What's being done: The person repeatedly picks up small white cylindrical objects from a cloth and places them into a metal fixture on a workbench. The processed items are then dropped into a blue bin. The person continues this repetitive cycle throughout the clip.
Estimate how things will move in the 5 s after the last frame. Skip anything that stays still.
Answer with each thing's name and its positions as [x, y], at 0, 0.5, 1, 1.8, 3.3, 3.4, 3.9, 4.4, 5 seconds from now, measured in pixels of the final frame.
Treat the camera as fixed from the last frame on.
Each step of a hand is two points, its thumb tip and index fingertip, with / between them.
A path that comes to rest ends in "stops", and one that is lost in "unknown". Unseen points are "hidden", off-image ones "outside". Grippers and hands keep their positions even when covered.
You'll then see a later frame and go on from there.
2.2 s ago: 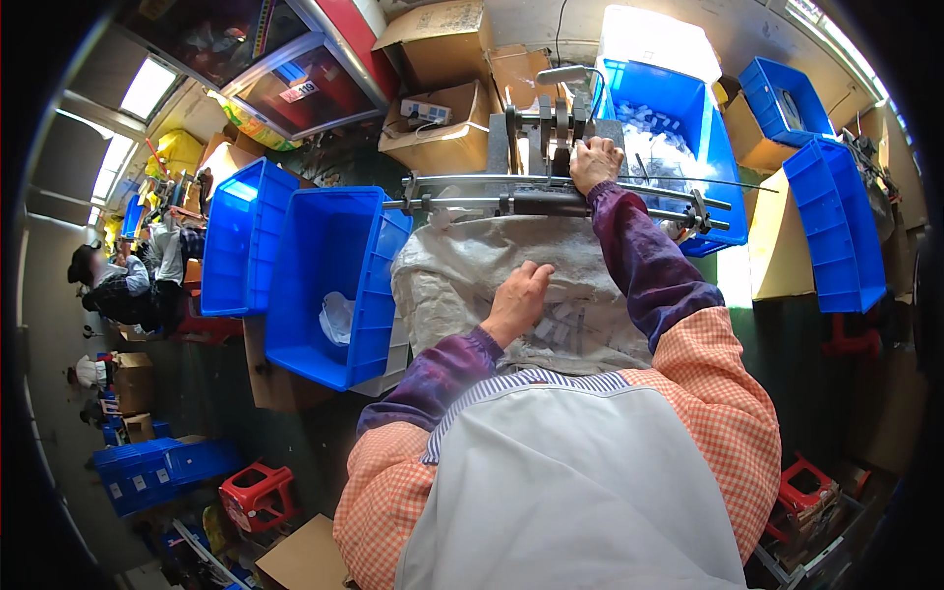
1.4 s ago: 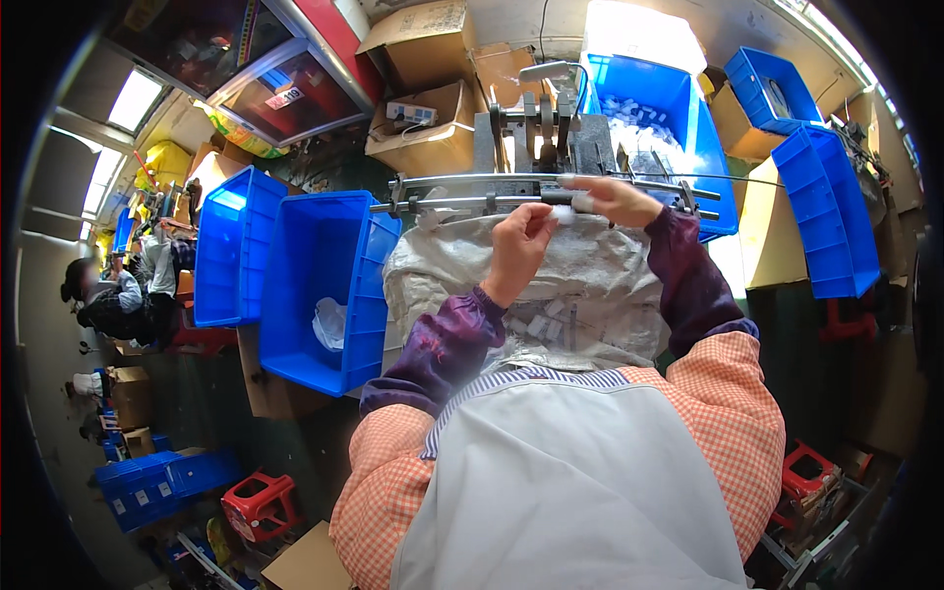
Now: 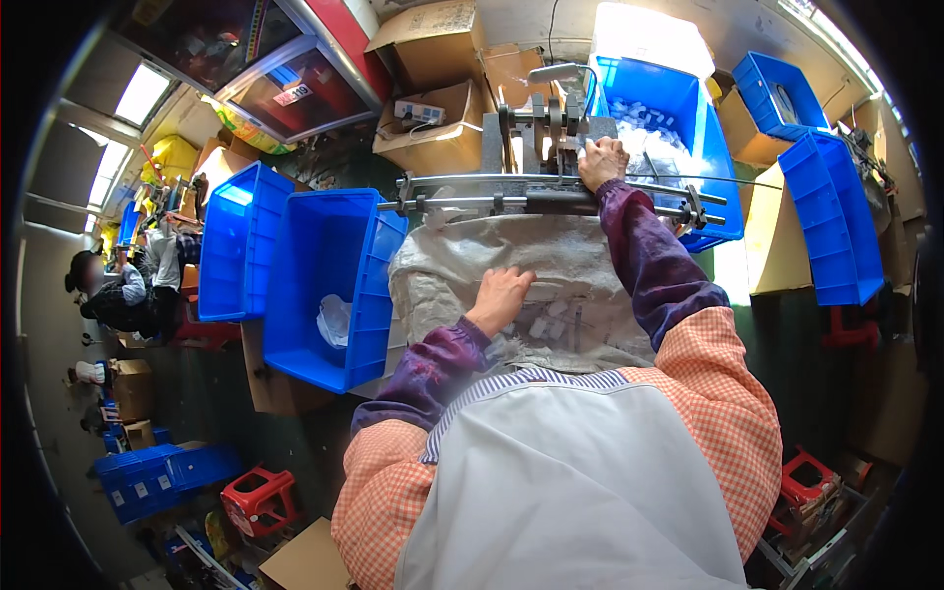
sliding metal fixture carriage: [562, 196] [572, 198] [582, 198] stops
small white cylinder: hidden [521, 263] [555, 239] [586, 145] [622, 139] [640, 109] hidden hidden hidden
left hand: [522, 290]/[530, 279] [531, 260]/[534, 253] [553, 236]/[553, 230] [523, 341]/[519, 330] [508, 287]/[521, 273] [516, 279]/[531, 263] [530, 304]/[521, 285] [520, 335]/[522, 325] [507, 302]/[507, 289]
right hand: [580, 154]/[586, 148] [593, 156]/[597, 148] [613, 169]/[612, 157] [583, 144]/[585, 140] [629, 144]/[631, 132] [638, 139]/[652, 122] [590, 162]/[588, 155] [586, 145]/[588, 141] [583, 146]/[589, 140]

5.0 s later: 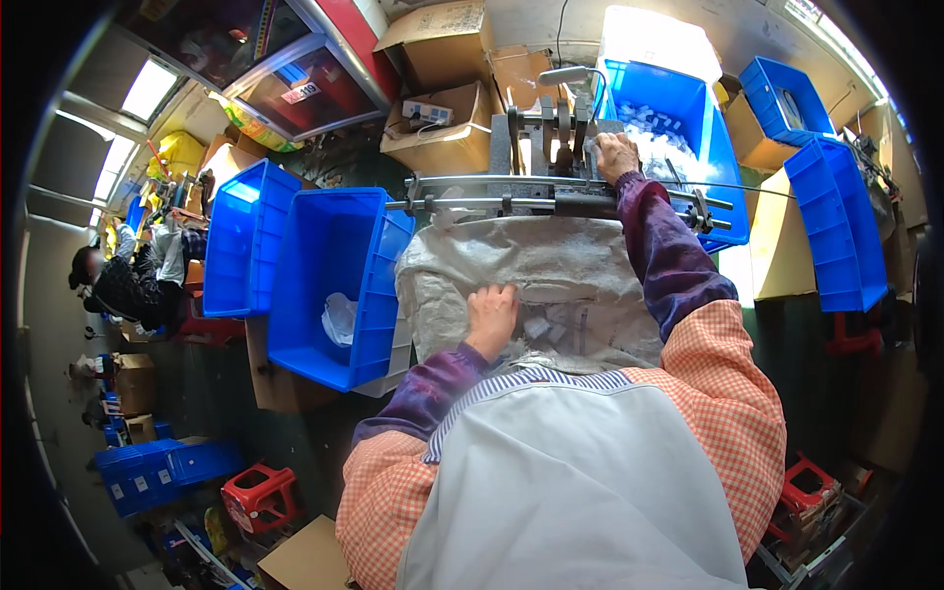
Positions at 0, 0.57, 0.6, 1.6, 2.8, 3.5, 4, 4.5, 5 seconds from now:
sliding metal fixture carriage: [592, 201] [592, 201] [592, 201] [576, 199] [590, 201] [590, 201] [547, 199] [591, 201] [591, 201]
small white cylinder: hidden hidden hidden [522, 269] [597, 150] [610, 150] hidden hidden hidden
small white cylinder: hidden hidden hidden hidden hidden hidden [547, 286] [556, 266] [582, 212]
left hand: [514, 303]/[514, 290] [521, 298]/[519, 293] [521, 299]/[519, 293] [531, 267]/[532, 257] [532, 330]/[527, 324] [537, 301]/[544, 286] [545, 294]/[546, 283] [546, 270]/[545, 256] [577, 241]/[568, 221]
right hand: [592, 149]/[598, 143] [592, 148]/[595, 143] [592, 148]/[595, 143] [597, 160]/[602, 151] [599, 150]/[599, 144] [605, 152]/[613, 147] [573, 156]/[579, 148] [621, 153]/[621, 148] [591, 211]/[580, 204]

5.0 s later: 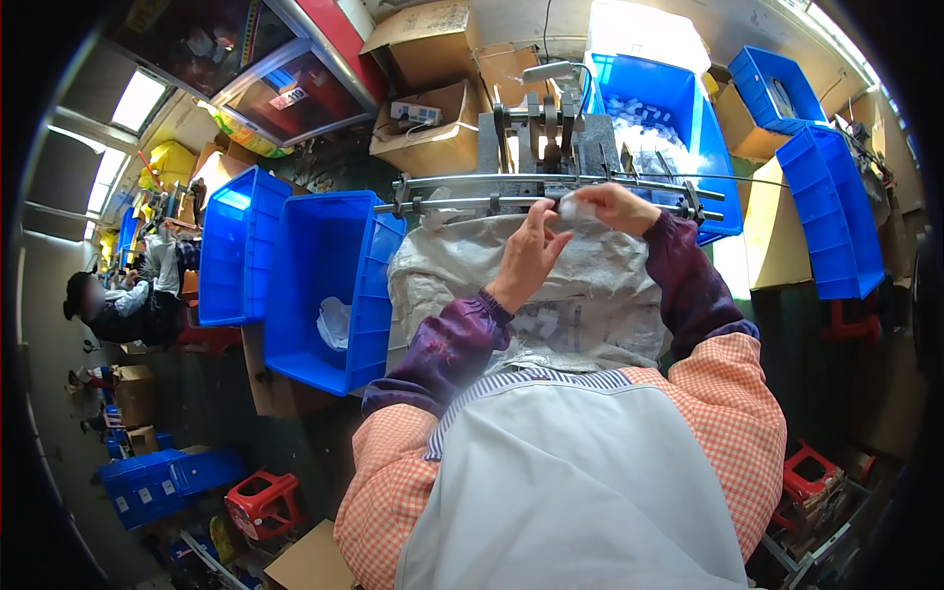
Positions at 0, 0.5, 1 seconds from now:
small white cylinder: [571, 208] [584, 144] [584, 143]
left hand: [567, 238]/[557, 218] [538, 337]/[533, 323] [549, 337]/[556, 317]
right hand: [580, 207]/[569, 200] [586, 144]/[585, 139] [582, 142]/[586, 138]

